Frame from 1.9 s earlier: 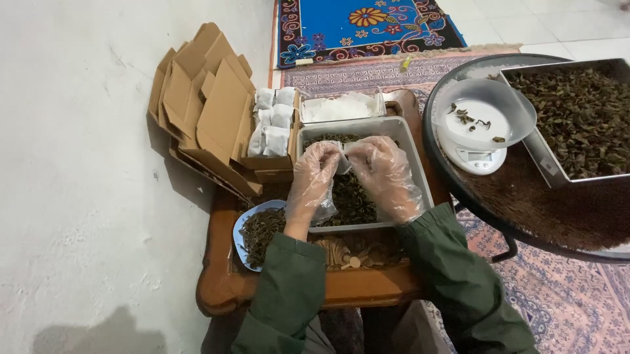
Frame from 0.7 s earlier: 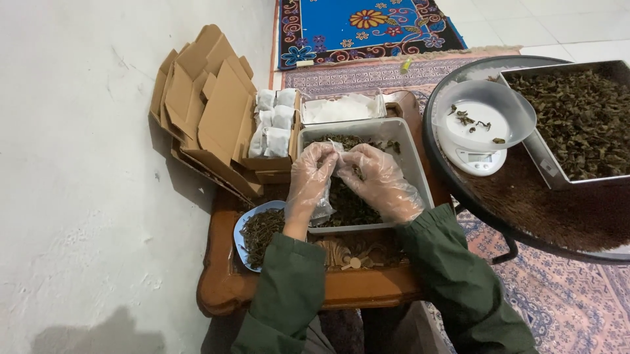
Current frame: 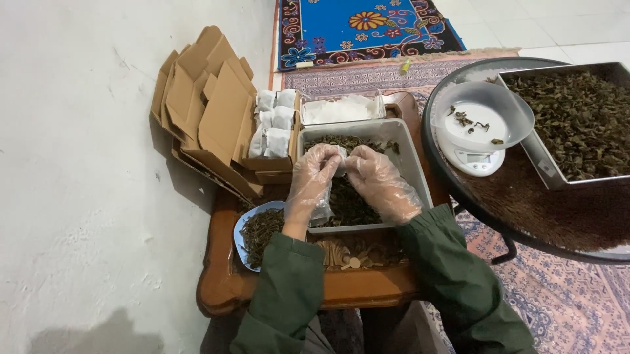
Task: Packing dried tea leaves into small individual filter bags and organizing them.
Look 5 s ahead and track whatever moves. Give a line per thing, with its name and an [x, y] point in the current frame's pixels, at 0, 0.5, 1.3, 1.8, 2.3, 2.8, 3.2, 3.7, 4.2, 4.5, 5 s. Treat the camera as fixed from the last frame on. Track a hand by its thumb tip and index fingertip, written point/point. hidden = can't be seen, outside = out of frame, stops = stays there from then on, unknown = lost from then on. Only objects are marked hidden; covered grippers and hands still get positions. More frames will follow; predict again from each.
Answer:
small pinch of dried tea leaves: [464, 119] [464, 119] [464, 123] [464, 124] [464, 126] [469, 116] [420, 130] [348, 149] stops
right hand: [346, 166]/[344, 166] [351, 173]/[348, 167] [464, 119]/[440, 114] [460, 144]/[446, 130] [480, 128]/[464, 129] [479, 123]/[472, 125] [362, 144]/[362, 136] [348, 155]/[348, 146] [351, 153]/[352, 149] [350, 159]/[351, 151] [349, 160]/[352, 153]

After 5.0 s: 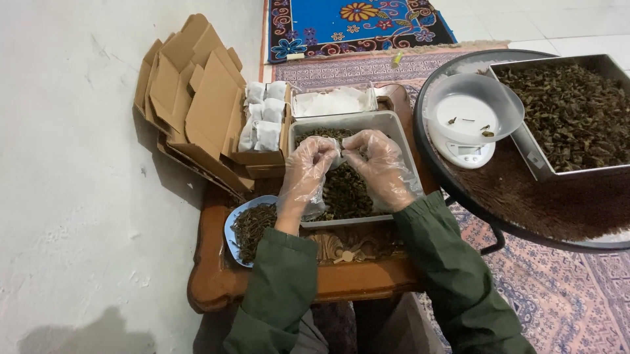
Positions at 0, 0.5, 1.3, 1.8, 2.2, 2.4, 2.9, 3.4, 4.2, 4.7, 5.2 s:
left hand: [337, 154]/[335, 150] [330, 149]/[333, 148] [337, 152]/[336, 149] [335, 152]/[333, 150] [334, 149]/[334, 148] [332, 148]/[333, 148] [333, 146]/[332, 147] [334, 149]/[332, 148] [328, 140]/[327, 141] [333, 147]/[334, 148] [334, 154]/[333, 148]

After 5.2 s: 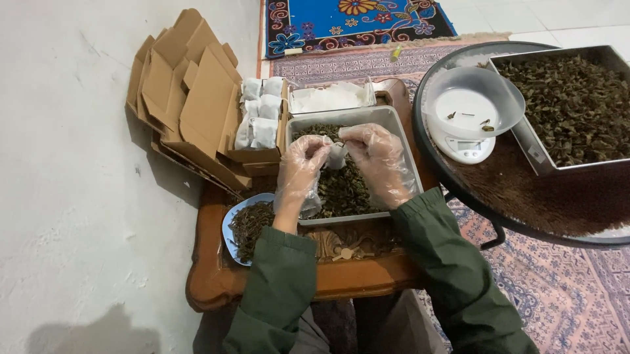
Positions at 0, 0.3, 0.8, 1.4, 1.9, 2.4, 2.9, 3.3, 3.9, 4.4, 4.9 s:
right hand: [345, 139]/[340, 137] [345, 143]/[335, 139] [349, 136]/[360, 129] [351, 134]/[353, 121] [338, 148]/[338, 142] [342, 142]/[338, 133] [344, 149]/[339, 141] [347, 138]/[344, 134] [342, 144]/[346, 139] [339, 144]/[345, 134] [344, 142]/[342, 135]

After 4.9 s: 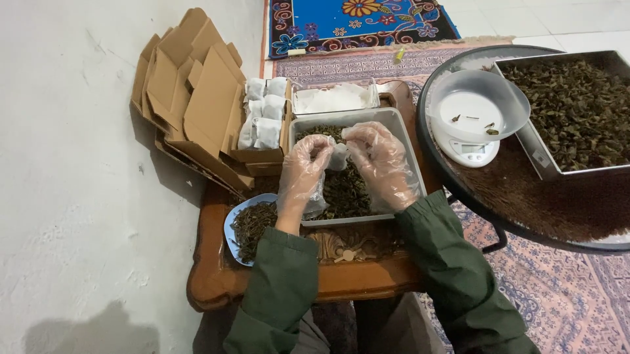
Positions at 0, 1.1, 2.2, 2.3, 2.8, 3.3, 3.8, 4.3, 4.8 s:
white filter tea bag: [338, 156] [332, 155] [337, 150] [338, 150] [343, 142] [253, 108] [245, 109] [247, 111] [249, 114]
left hand: [333, 148]/[334, 145] [331, 149]/[333, 150] [346, 159]/[343, 151] [345, 157]/[343, 150] [347, 157]/[342, 143] [339, 164]/[338, 158] [332, 167]/[333, 165] [335, 170]/[330, 169] [342, 164]/[347, 155]
right hand: [348, 143]/[346, 136] [345, 163]/[338, 157] [336, 151]/[346, 144] [335, 151]/[344, 143] [342, 131]/[347, 126] [273, 98]/[260, 106] [244, 108]/[244, 99] [249, 115]/[236, 91] [531, 81]/[545, 90]

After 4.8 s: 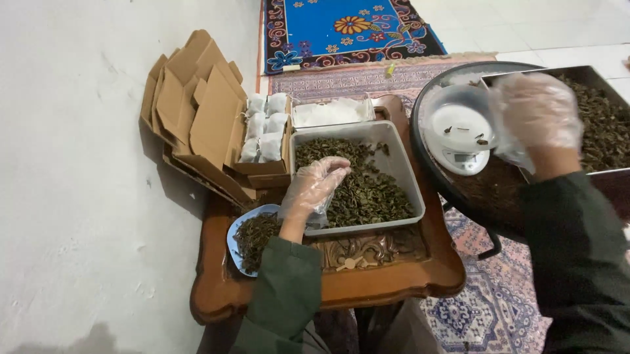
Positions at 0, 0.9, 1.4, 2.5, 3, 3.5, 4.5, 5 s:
clear plastic bowl: [468, 118] [389, 145] [475, 105] [464, 120] stops
left hand: [344, 175]/[348, 166] [318, 148]/[328, 150] [323, 156]/[331, 154] [326, 158]/[335, 158] [326, 155]/[334, 155] [358, 188]/[349, 164] [366, 207]/[364, 173] [348, 201]/[351, 185]
right hand: [518, 97]/[531, 105] [440, 140]/[432, 140] [515, 121]/[508, 101] [499, 117]/[505, 100] [378, 216]/[365, 187] [360, 179]/[352, 165] [364, 211]/[363, 193] [358, 218]/[364, 198]

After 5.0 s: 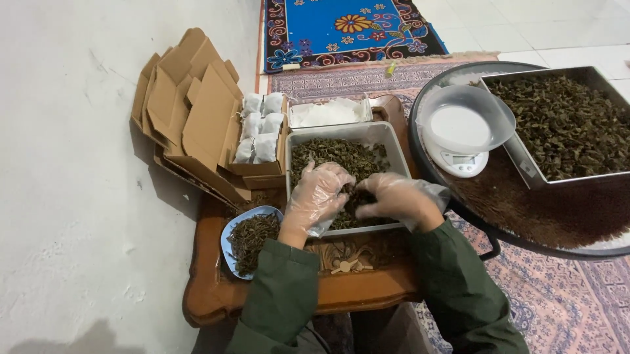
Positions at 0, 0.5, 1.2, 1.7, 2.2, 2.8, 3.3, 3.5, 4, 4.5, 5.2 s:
clump of dried tea leaves: hidden [362, 185] [356, 175] [355, 176] [356, 172] [354, 176] [354, 178] [354, 178] [358, 174] [459, 106] [459, 126]
left hand: [346, 200]/[350, 184] [347, 205]/[350, 185] [350, 188]/[349, 178] [352, 189]/[349, 174] [353, 186]/[349, 178] [362, 182]/[350, 170] [354, 185]/[348, 177] [358, 186]/[348, 176] [354, 185]/[350, 175] [346, 186]/[349, 180] [346, 187]/[348, 181]
right hand: [357, 217]/[362, 197] [359, 193]/[353, 185] [363, 179]/[360, 170] [360, 180]/[358, 171] [365, 177]/[363, 167] [361, 179]/[359, 169] [359, 181]/[357, 172] [357, 181]/[355, 172] [359, 179]/[358, 168] [453, 113]/[448, 106] [456, 115]/[455, 113]

